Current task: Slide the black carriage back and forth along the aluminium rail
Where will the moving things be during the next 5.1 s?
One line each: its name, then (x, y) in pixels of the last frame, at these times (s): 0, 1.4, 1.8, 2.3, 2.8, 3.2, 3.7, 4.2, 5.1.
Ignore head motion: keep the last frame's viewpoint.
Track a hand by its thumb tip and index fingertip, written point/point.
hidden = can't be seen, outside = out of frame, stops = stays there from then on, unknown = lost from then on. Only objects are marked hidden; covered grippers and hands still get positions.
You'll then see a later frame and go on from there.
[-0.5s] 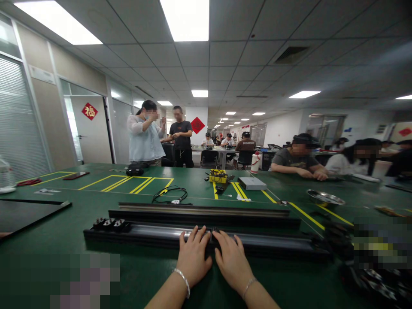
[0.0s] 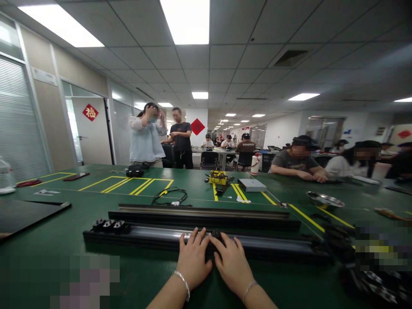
small black carriage: (216, 233) (219, 235) (220, 235) (222, 235) (223, 237) (227, 237) stops
right hand: (219, 253)/(209, 238) (223, 255)/(212, 240) (224, 254)/(213, 240) (225, 254)/(216, 240) (222, 246)/(220, 231) (227, 239)/(226, 231) stops

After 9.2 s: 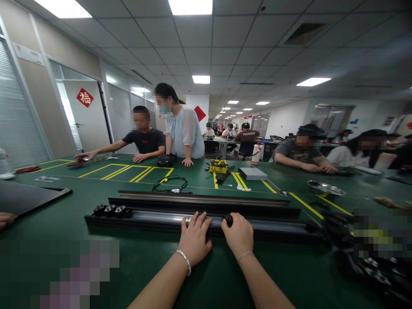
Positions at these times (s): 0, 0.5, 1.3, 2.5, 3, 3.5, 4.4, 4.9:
small black carriage: (229, 220) (231, 220) (233, 219) (235, 219) (235, 219) (238, 220) (242, 219) (242, 220)
right hand: (228, 221)/(229, 217) (230, 221)/(231, 221) (232, 221)/(233, 222) (233, 221)/(234, 222) (233, 221)/(234, 221) (237, 221)/(238, 221) stops

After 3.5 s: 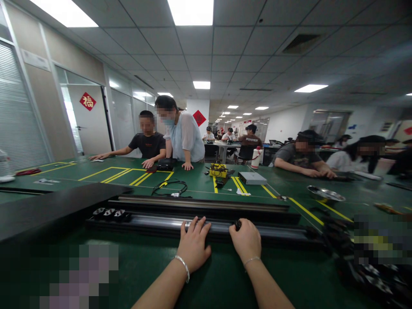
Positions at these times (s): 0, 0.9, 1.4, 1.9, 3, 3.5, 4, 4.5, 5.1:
small black carriage: (238, 225) (241, 225) (242, 225) (242, 224) (243, 225) (244, 225) (246, 224) stops
right hand: (237, 226)/(237, 227) (239, 226)/(240, 226) (240, 226)/(241, 227) (240, 226)/(240, 228) (242, 227)/(242, 226) (242, 226)/(242, 226) (244, 228)/(244, 222) stops

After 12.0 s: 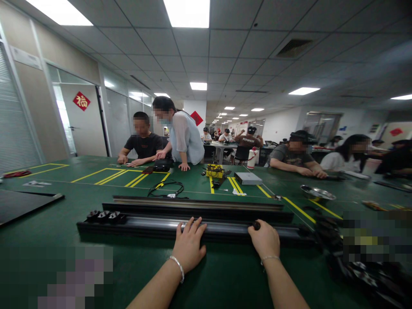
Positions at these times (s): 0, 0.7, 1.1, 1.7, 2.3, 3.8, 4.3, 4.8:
small black carriage: (256, 226) (257, 226) (257, 225) (257, 225) (258, 225) (261, 225) (265, 226) (265, 226)
right hand: (254, 227)/(255, 224) (255, 228)/(257, 222) (254, 227)/(255, 220) (255, 228)/(256, 222) (255, 227)/(258, 222) (259, 227)/(261, 220) (263, 227)/(264, 220) (263, 227)/(264, 221)

